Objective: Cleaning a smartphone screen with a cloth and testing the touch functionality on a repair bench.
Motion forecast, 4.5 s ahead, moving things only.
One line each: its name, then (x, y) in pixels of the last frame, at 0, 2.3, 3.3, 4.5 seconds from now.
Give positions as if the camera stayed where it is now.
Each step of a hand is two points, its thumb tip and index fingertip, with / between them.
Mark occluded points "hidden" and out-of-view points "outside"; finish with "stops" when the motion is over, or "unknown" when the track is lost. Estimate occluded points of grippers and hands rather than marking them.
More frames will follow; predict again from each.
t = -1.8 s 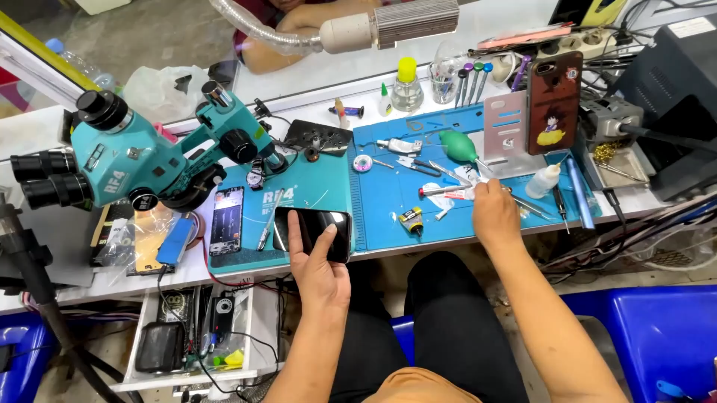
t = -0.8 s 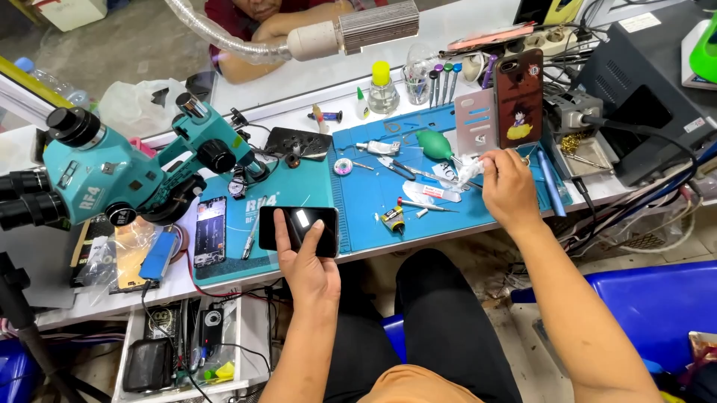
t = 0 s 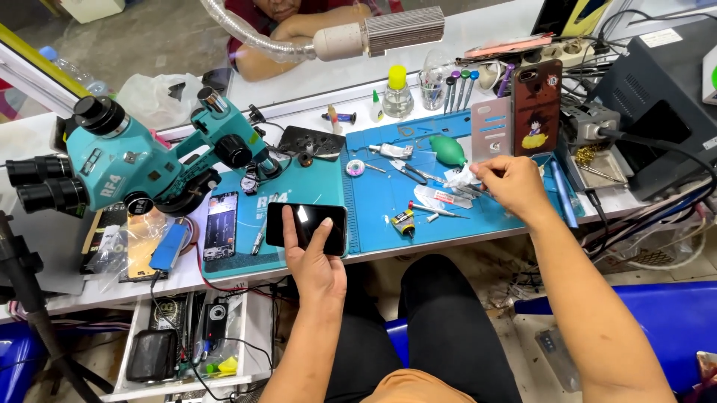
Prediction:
black smartphone: (307, 228) (317, 225) (319, 237) (359, 239)
crumpled used tissue: (460, 178) (480, 214) stops
left hand: (330, 223)/(285, 208) (345, 221)/(294, 202) (358, 240)/(305, 221) (371, 242)/(346, 207)
right hand: (478, 169)/(476, 174) (691, 114)/(659, 119) (386, 229)/(400, 167) (387, 241)/(401, 170)

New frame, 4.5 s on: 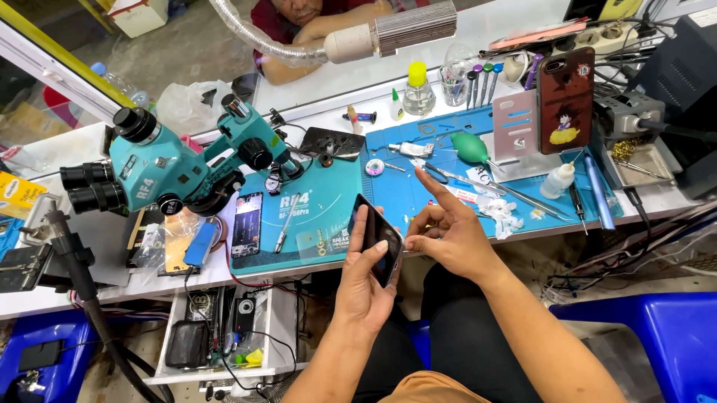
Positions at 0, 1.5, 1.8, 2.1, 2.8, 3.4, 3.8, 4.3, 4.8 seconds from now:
black smartphone: (375, 241) (346, 226) (350, 225) (345, 233) (347, 232) (410, 256) (415, 290) (411, 289) (360, 269)
left hand: (386, 244)/(363, 208) (367, 228)/(329, 198) (381, 228)/(327, 202) (384, 238)/(327, 207) (379, 237)/(324, 208) (415, 270)/(401, 221) (428, 323)/(437, 273) (400, 324)/(417, 266) (399, 268)/(391, 250)
right hand: (403, 244)/(417, 172) outside (479, 252)/(476, 244) (405, 275)/(427, 205) (405, 275)/(419, 205) (410, 276)/(428, 221) (462, 267)/(465, 202) (435, 258)/(443, 200) (408, 262)/(429, 226)

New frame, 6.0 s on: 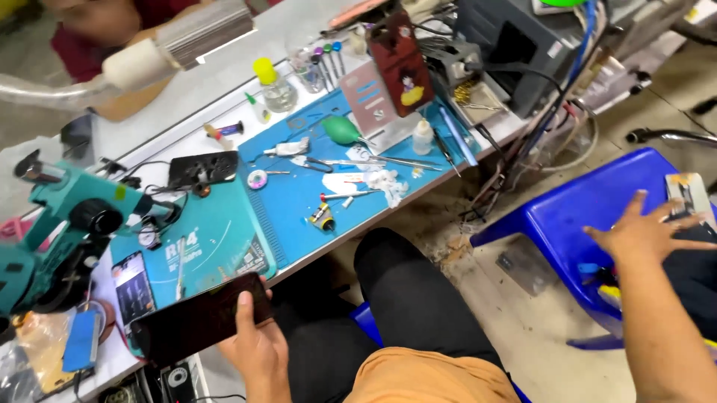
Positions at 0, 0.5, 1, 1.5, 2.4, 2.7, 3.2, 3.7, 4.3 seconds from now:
black smartphone: (202, 320) (201, 311) (198, 307) (183, 303) (204, 292) (202, 289) (193, 293) stops
dark cloth garment: (695, 269) (696, 281) (709, 199) outside (696, 280) outside stops
red and yellow tissue pack: (611, 294) (611, 294) (611, 294) (611, 294) (611, 294) (626, 249) (619, 238) (612, 240) (612, 239)
left hand: (246, 294)/(228, 287) (245, 287)/(221, 278) (240, 283)/(218, 274) (219, 287)/(202, 277) (244, 276)/(224, 267) (240, 273)/(221, 263) (233, 278)/(213, 267) (235, 275)/(215, 264) (231, 279)/(213, 267)
right hand: (580, 229)/(647, 189) (689, 298)/outside (705, 197)/outside (663, 220)/(680, 202) (709, 294)/outside (647, 222)/(652, 227) (652, 231)/(659, 242) (700, 213)/(689, 230) (624, 255)/(656, 250)

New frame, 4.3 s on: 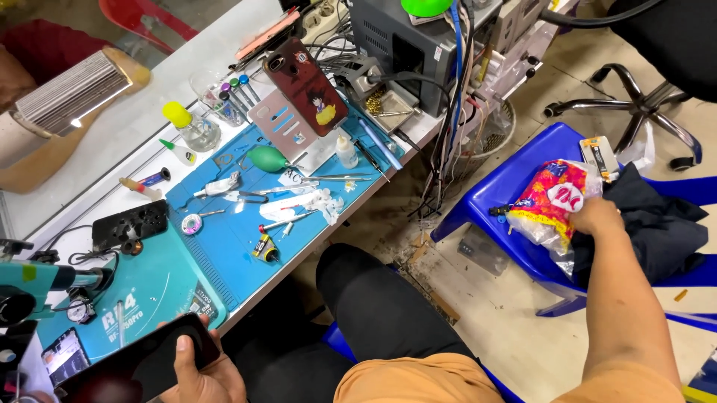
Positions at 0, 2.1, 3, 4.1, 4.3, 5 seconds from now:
black smartphone: (139, 363) (125, 377) (134, 385) (132, 388) (142, 381) (143, 377)
red and yellow tissue pack: (551, 204) (525, 212) stops
clean white tissue sheet: hidden (654, 154) (380, 127) (316, 145) (315, 153) (283, 194)
left hand: (181, 335)/(161, 326) (169, 343)/(151, 334) (173, 352)/(157, 345) (173, 353)/(153, 346) (183, 348)/(155, 341) (182, 346)/(159, 340)
right hand: (564, 217)/(590, 206) (693, 128)/(664, 125) (404, 90)/(408, 71) (319, 128)/(310, 115) (333, 153)/(316, 146) (278, 171)/(279, 170)

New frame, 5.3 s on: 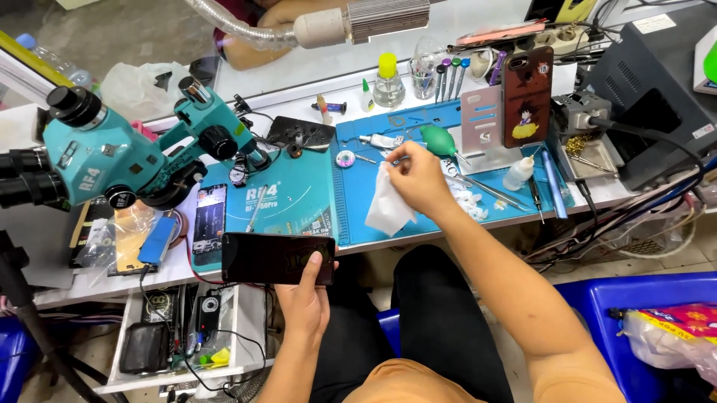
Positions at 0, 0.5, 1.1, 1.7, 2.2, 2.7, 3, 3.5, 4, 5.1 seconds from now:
black smartphone: (278, 259) (269, 259) (269, 263) (279, 253) (289, 209) (313, 202) (322, 191) (327, 187) (326, 187) (339, 187)
crumpled used tissue: (470, 203) (459, 202) outside hidden hidden hidden hidden hidden hidden hidden
clean white tissue sheet: (388, 205) (372, 188) (372, 188) (372, 188) (365, 186) (378, 206) stops
left hand: (317, 255)/(300, 236) (306, 255)/(294, 240) (309, 257)/(289, 241) (320, 249)/(304, 231) (326, 208)/(315, 192) (346, 211)/(333, 195) (354, 201)/(342, 184) (356, 199)/(344, 180) (356, 199)/(344, 180) (367, 206)/(357, 188)
right hand: (387, 165)/(390, 164) (456, 214)/(466, 200) outside (608, 247)/(606, 241) (362, 216)/(366, 211) (426, 190)/(423, 184) (429, 210)/(423, 212) (414, 231)/(411, 231) (413, 231)/(410, 231) (401, 206)/(397, 204)

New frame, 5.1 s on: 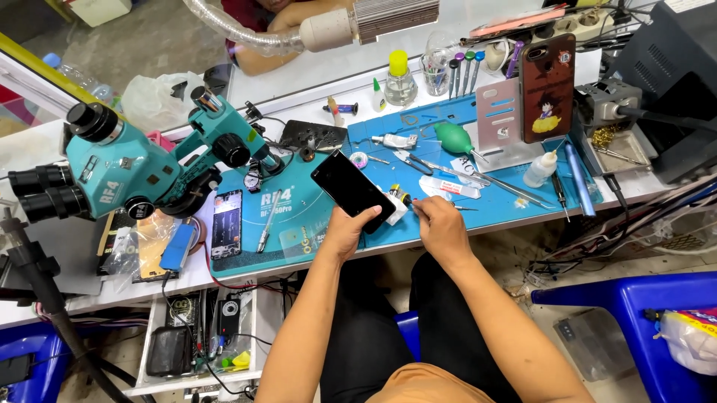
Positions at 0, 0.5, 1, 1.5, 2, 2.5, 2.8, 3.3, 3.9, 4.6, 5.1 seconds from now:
black smartphone: (353, 191) (353, 192) (353, 192) (356, 192) (347, 195) (333, 194) (331, 196) stops
yellow and black glue tube: (399, 195) (399, 195) (399, 195) (401, 196) (429, 184) (461, 168) stops
small translucent squeeze bottle: (540, 169) (540, 169) (540, 169) (540, 169) (540, 169) (537, 171) (443, 204) (417, 203) (416, 205) (465, 228) (542, 173)
left hand: (382, 210)/(371, 191) (382, 209)/(370, 191) (383, 210)/(372, 192) (384, 212)/(375, 194) (379, 209)/(366, 188) (365, 203)/(353, 188) (361, 199)/(349, 190) stops
right hand: (417, 208)/(413, 207) (421, 213)/(421, 214) (422, 212)/(421, 214) (420, 207)/(418, 209) (443, 186)/(442, 182) (522, 175)/(549, 161) (446, 217)/(445, 194) (422, 216)/(425, 198) (424, 221)/(426, 204) (454, 238)/(463, 214) (537, 175)/(566, 157)

